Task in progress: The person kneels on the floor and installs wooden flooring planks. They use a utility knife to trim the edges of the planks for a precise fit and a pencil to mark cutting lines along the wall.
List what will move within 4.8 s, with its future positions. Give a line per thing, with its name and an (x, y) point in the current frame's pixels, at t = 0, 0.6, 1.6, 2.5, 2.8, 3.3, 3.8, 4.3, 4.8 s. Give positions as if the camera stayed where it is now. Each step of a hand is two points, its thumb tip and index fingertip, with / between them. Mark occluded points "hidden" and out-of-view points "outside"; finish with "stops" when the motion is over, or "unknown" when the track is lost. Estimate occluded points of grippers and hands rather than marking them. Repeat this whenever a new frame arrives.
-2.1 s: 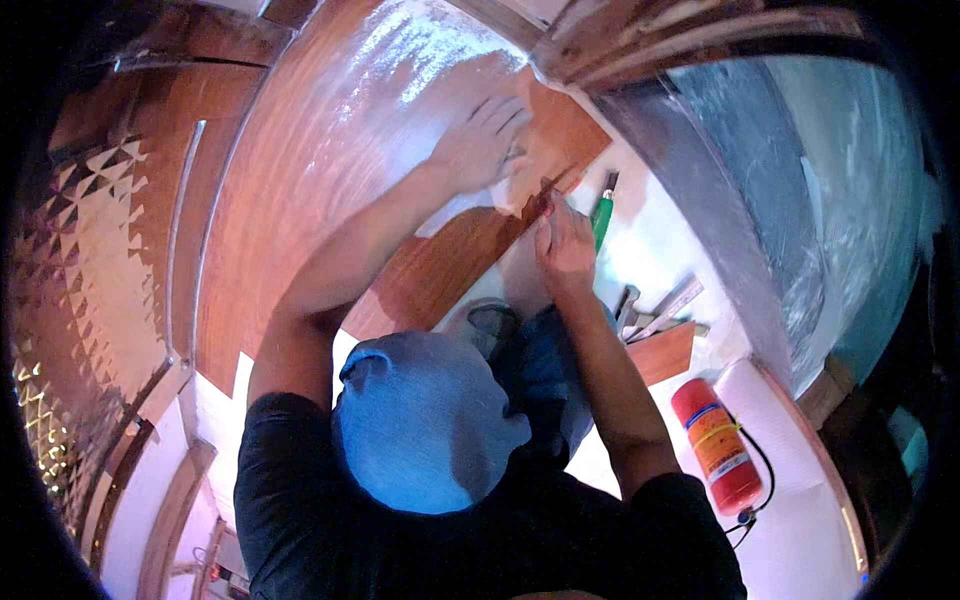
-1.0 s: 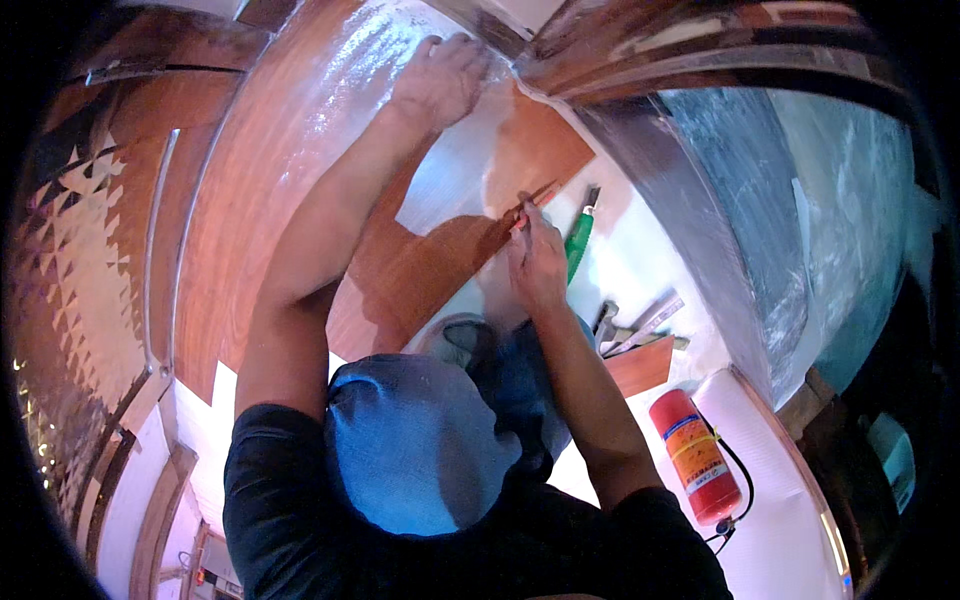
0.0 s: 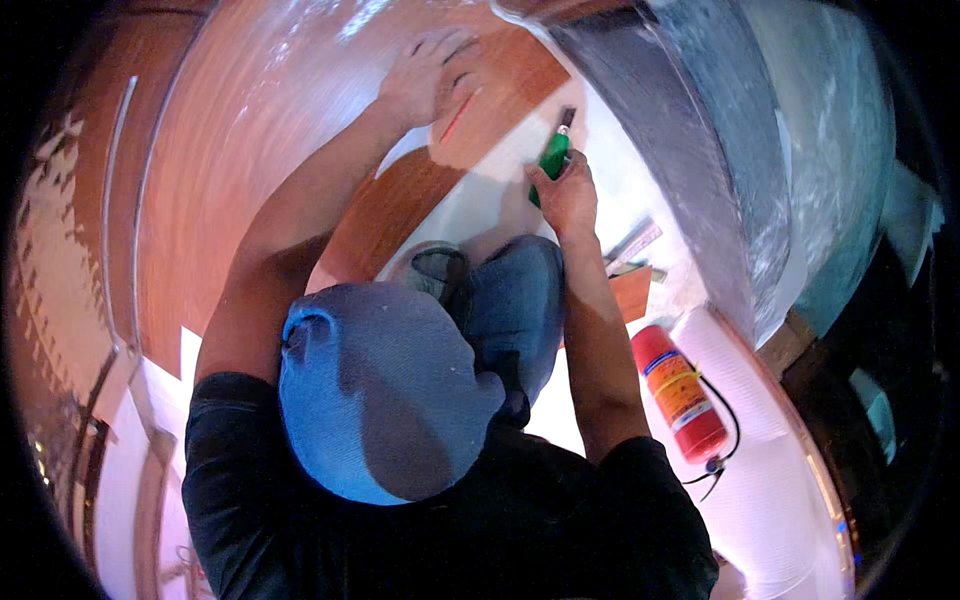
green and yellow utility knife: (554, 154) (508, 36) (501, 12) (506, 24) (506, 28) (506, 38) (532, 33) (545, 38) (552, 42)
right hand: (538, 171)/(573, 156) (514, 53)/(512, 21) (494, 50)/(500, 13) (515, 39)/(505, 12) (510, 46)/(506, 20) (514, 51)/(506, 22) (529, 59)/(515, 33) (554, 62)/(525, 35) (565, 71)/(534, 39)

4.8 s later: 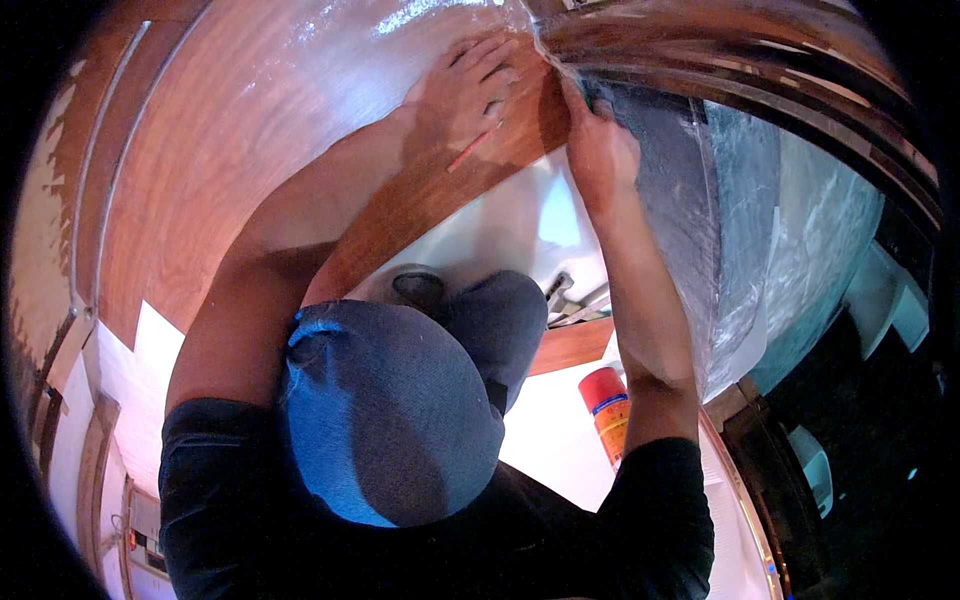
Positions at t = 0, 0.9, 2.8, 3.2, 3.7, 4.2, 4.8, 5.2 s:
green and yellow utility knife: (586, 91) (538, 66) (571, 178) (572, 180) (567, 151) (542, 52) (543, 29) (548, 53)
left hand: (496, 101)/(515, 71) (496, 103)/(514, 67) (521, 26)/(512, 23) (492, 67)/(495, 48) (506, 63)/(522, 38) (510, 61)/(524, 35) (515, 68)/(528, 39) (508, 58)/(519, 39)
right hand: (589, 123)/(568, 82) (535, 86)/(545, 56) (565, 185)/(581, 173) (567, 185)/(582, 173) (556, 158)/(575, 138) (526, 79)/(542, 44) (534, 54)/(541, 54) (540, 71)/(548, 52)

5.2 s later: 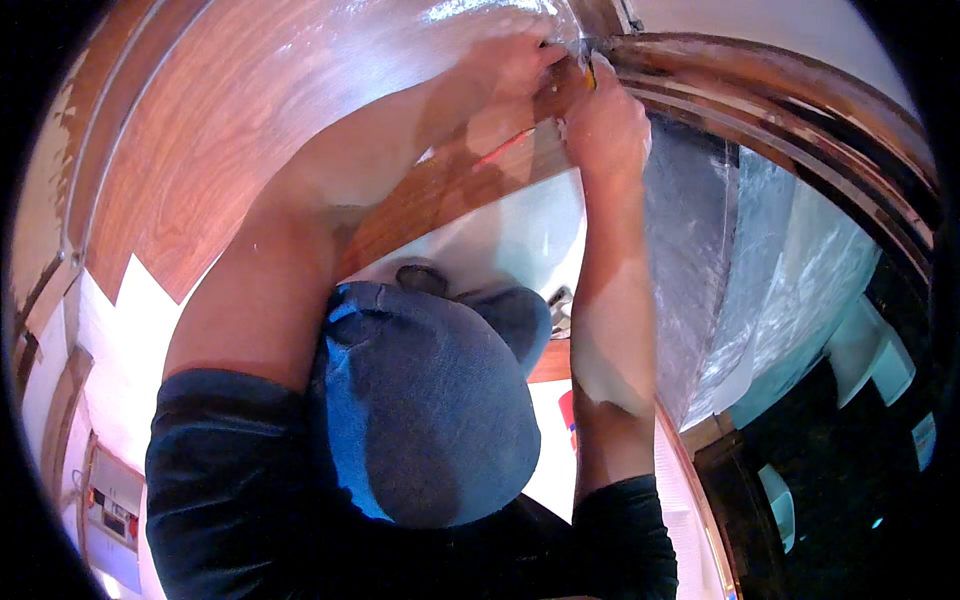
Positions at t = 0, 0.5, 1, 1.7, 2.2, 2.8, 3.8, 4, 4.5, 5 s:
red pencil: (506, 147) (506, 147) (506, 147) (502, 148) (499, 144) (494, 144) (459, 253) stops
green and yellow utility knife: (590, 72) (583, 61) (600, 257) (585, 258) stops
long wooden flooring plank: (446, 189) (446, 189) (446, 189) (428, 203) (430, 198) (423, 202) (424, 207) (423, 206) (424, 202) (415, 203)
left hand: (546, 70)/(560, 53) (547, 76)/(561, 58) (538, 66)/(551, 51) (467, 156)/(469, 138) (467, 148)/(472, 139) (456, 157)/(462, 148) (329, 384)/(321, 379) (327, 386)/(318, 382) (314, 394)/(303, 394) (278, 261)/(277, 273)
right hand: (581, 88)/(590, 71) (581, 87)/(587, 70) (562, 227)/(600, 215) (534, 178)/(526, 174) (536, 177)/(530, 180) (537, 166)/(525, 184) (547, 160)/(532, 182) (546, 161)/(529, 182) (536, 160)/(525, 189) (545, 161)/(529, 186)

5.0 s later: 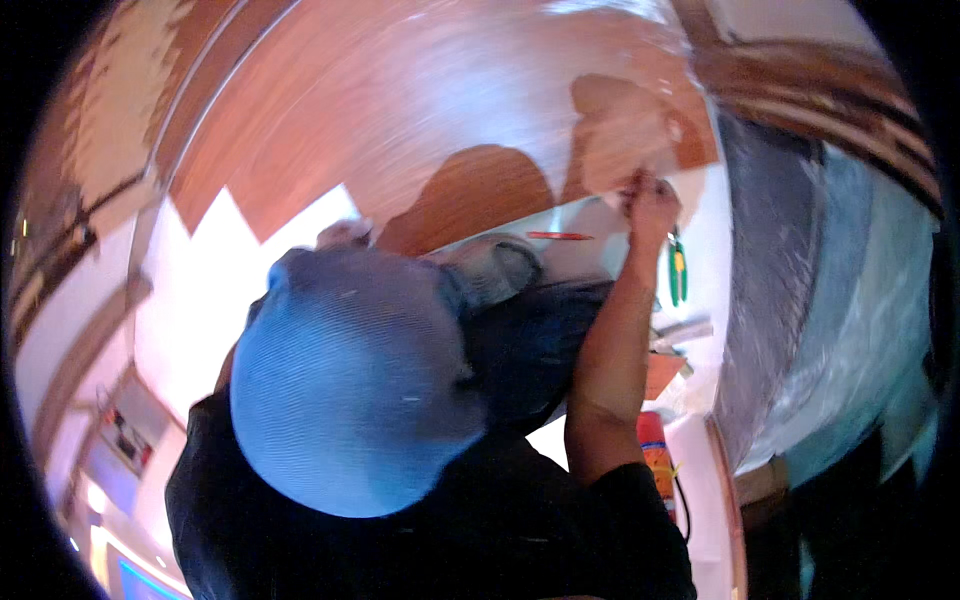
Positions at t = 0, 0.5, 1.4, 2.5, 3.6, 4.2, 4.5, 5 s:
red pencil: (559, 235) (559, 235) (559, 235) (559, 235) (550, 241) (669, 155) (678, 106) (692, 121)
long wooden flooring plank: (518, 189) (483, 166) (509, 180) (528, 179) (543, 174) stops
left hand: (372, 226)/(369, 238) (320, 200)/(337, 218) (300, 257)/(309, 260) (584, 138)/(613, 95) (579, 136)/(602, 99) (585, 136)/(620, 99) (587, 135)/(624, 98) (582, 137)/(615, 102)
right hand: (644, 165)/(628, 189) (636, 158)/(626, 185) (614, 165)/(600, 189) (608, 169)/(600, 197) (557, 244)/(560, 228) (669, 184)/(668, 152) (662, 119)/(670, 97) (670, 108)/(673, 103)

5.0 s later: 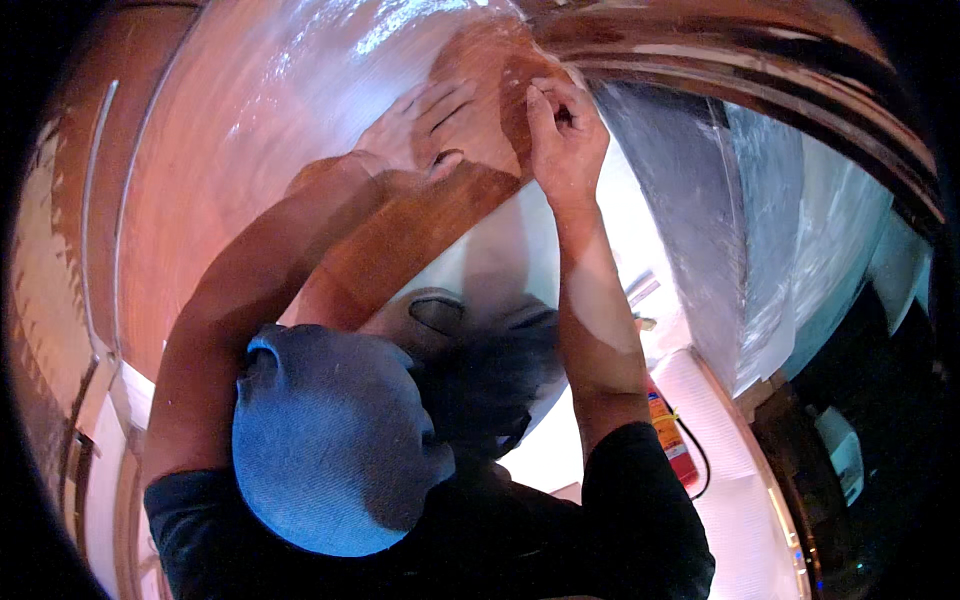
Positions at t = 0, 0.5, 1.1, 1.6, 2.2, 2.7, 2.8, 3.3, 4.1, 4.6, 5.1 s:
red pencil: (561, 105) (529, 64) (527, 41) hidden hidden hidden hidden hidden (523, 36) (528, 41) (507, 171)
left hand: (452, 154)/(473, 103) (464, 147)/(486, 96) (462, 141)/(484, 93) (470, 145)/(487, 92) (472, 146)/(484, 92) (467, 143)/(483, 93) (466, 144)/(484, 93) (471, 143)/(486, 92) (468, 142)/(485, 94) (471, 141)/(485, 92) (460, 151)/(482, 101)
right hand: (533, 95)/(535, 85) (556, 84)/(530, 54) (557, 38)/(557, 23) (548, 32)/(553, 20) (547, 35)/(551, 28) (554, 41)/(556, 32) (556, 43)/(558, 34) (558, 43)/(559, 35) (567, 54)/(567, 44) (564, 49)/(563, 40) (542, 182)/(527, 158)

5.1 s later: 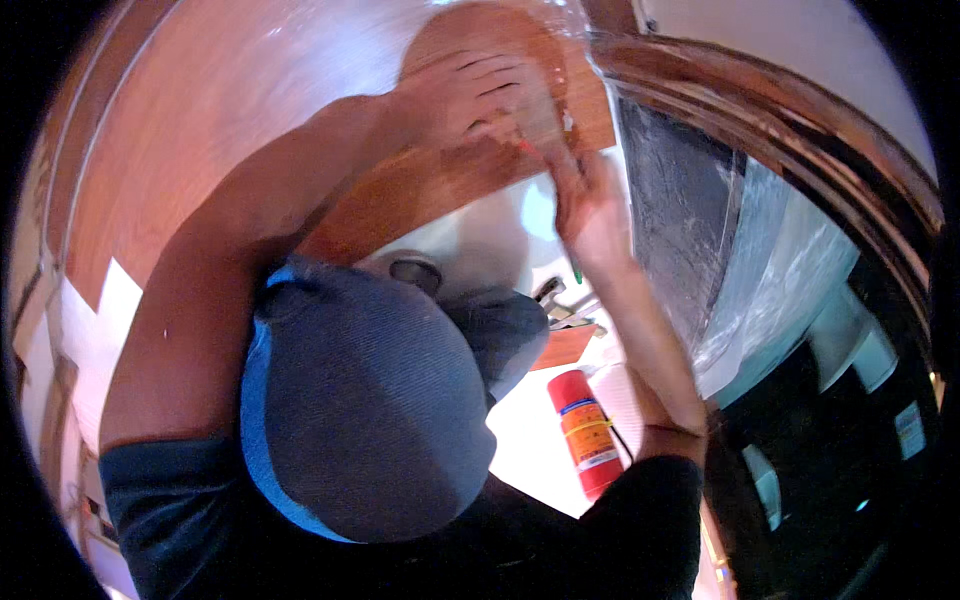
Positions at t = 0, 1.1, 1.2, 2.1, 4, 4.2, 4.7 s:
red pencil: (540, 156) (586, 158) (602, 149) (593, 113) (576, 156) (546, 210) (520, 203)
long wooden flooring plank: (438, 177) (438, 177) (438, 177) (438, 177) (438, 177) (438, 177) (419, 179)
left hand: (481, 128)/(520, 88) (459, 116)/(497, 79) (461, 116)/(499, 79) (463, 116)/(507, 79) stops
right hand: (563, 176)/(555, 151) (583, 165)/(586, 156) (600, 145)/(601, 136) (588, 103)/(595, 97) (577, 133)/(583, 118) (518, 190)/(542, 181) (478, 180)/(515, 173)

